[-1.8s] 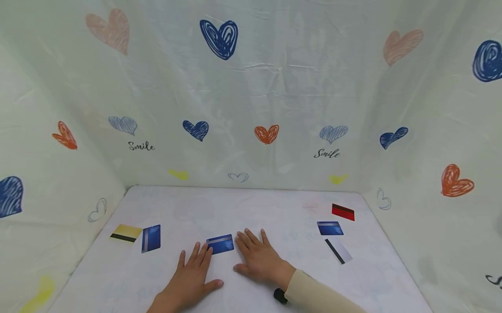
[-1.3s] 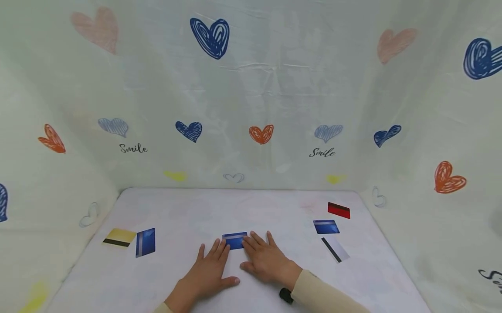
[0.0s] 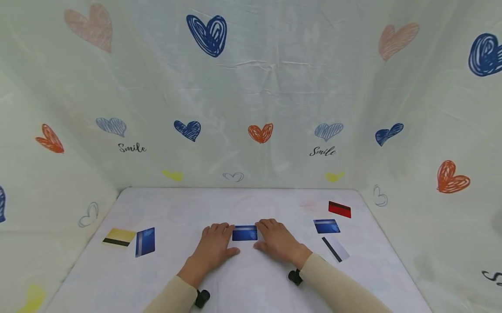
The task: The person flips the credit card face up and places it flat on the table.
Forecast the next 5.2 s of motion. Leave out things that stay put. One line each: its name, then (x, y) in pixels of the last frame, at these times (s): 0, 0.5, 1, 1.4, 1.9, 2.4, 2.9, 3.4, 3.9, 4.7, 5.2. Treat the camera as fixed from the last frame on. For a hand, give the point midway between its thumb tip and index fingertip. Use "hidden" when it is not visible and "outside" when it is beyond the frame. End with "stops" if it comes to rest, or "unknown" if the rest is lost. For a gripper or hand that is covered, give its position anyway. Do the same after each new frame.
blue credit card: (245, 233) (244, 233) (244, 233) (244, 231) (248, 229) (244, 228) (244, 230) (240, 226) (242, 226) (237, 225) (237, 230)
left hand: (233, 242) (232, 236) (233, 237) (233, 234) (239, 229) (241, 229) (240, 231) (234, 229) (233, 228) (224, 228) (224, 234)
right hand: (252, 238) (250, 235) (251, 235) (250, 235) (250, 233) (243, 233) (241, 233) (244, 227) (245, 228) (244, 227) (242, 232)

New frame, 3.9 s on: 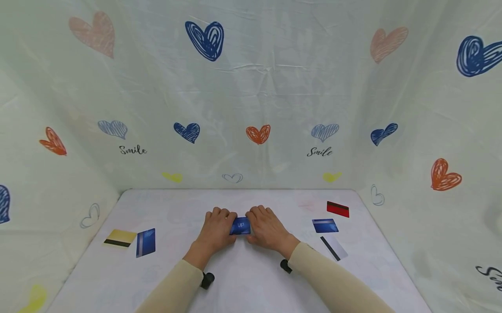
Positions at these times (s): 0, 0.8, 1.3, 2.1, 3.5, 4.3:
blue credit card: (241, 226) (236, 225) (236, 230) (236, 231) (217, 219) (217, 220)
left hand: (232, 228) (224, 228) (223, 234) (230, 245) (216, 239) (174, 244)
right hand: (244, 228) (243, 227) (242, 232) (242, 240) (222, 235) (222, 236)

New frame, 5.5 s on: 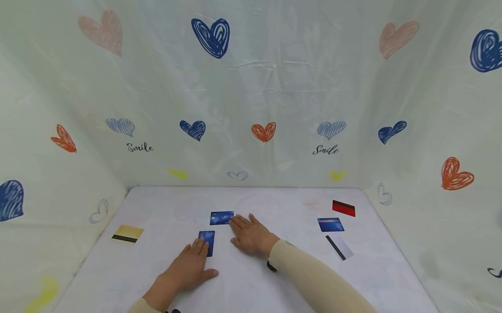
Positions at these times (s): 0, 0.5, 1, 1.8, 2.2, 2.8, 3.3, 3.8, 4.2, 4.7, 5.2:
blue credit card: (206, 243) (233, 245) (250, 242) (248, 247) (247, 247) (247, 247) (247, 247) (247, 246) stops
left hand: (208, 262) (235, 264) (251, 268) (238, 257) (237, 251) (237, 251) (236, 253) (235, 250) (241, 247) stops
right hand: (227, 233) (234, 244) (257, 250) (257, 254) (254, 249) (253, 250) (253, 250) (253, 249) (251, 248) (247, 248) (244, 245)

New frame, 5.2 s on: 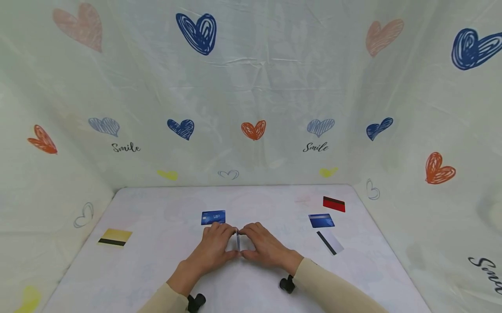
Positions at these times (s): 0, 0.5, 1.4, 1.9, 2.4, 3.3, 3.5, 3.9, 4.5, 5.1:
blue credit card: (238, 242) (237, 240) (227, 241) (215, 240) (215, 240) (211, 234) stops
left hand: (235, 246) (234, 244) (216, 245) (205, 244) (204, 253) (208, 255) (209, 255) (209, 254) (180, 243) (120, 246)
right hand: (236, 245) (238, 243) (232, 243) (222, 242) (222, 245) (219, 248) stops

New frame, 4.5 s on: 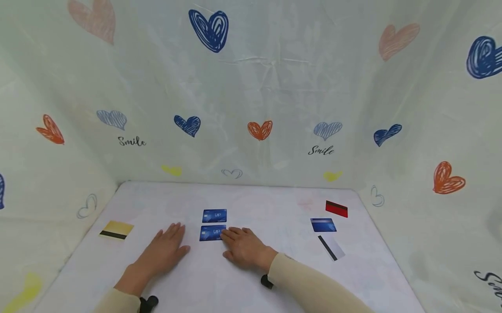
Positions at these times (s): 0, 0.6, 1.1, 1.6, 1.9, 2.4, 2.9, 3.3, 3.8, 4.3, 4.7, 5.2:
gold credit card: (117, 230) (116, 231) (145, 244) (189, 257) (207, 258) (216, 259) (253, 249) (255, 249) (253, 249) (253, 250) (252, 247) (250, 241)
left hand: (181, 240) (121, 240) (148, 259) (189, 277) (206, 281) (218, 280) (254, 271) (245, 256) (243, 255) (242, 254) (241, 250) (241, 241)
right hand: (219, 247) (219, 247) (219, 248) (219, 248) (219, 248) (227, 243) (260, 245) (258, 253) (258, 254) (258, 253) (256, 251) (253, 245)

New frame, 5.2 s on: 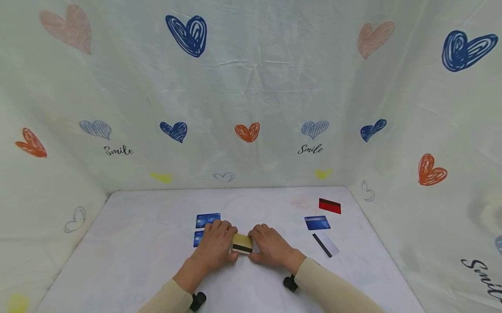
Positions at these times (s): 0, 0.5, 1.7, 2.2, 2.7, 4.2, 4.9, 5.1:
gold credit card: (242, 244) (242, 239) (239, 236) (244, 237) (244, 236) (241, 234) (240, 231) (237, 227)
left hand: (234, 245) (239, 241) (233, 241) (235, 240) (232, 239) (229, 240) (240, 254) (238, 252)
right hand: (246, 248) (242, 244) (243, 238) (247, 239) (249, 237) (249, 236) (247, 246) (244, 243)

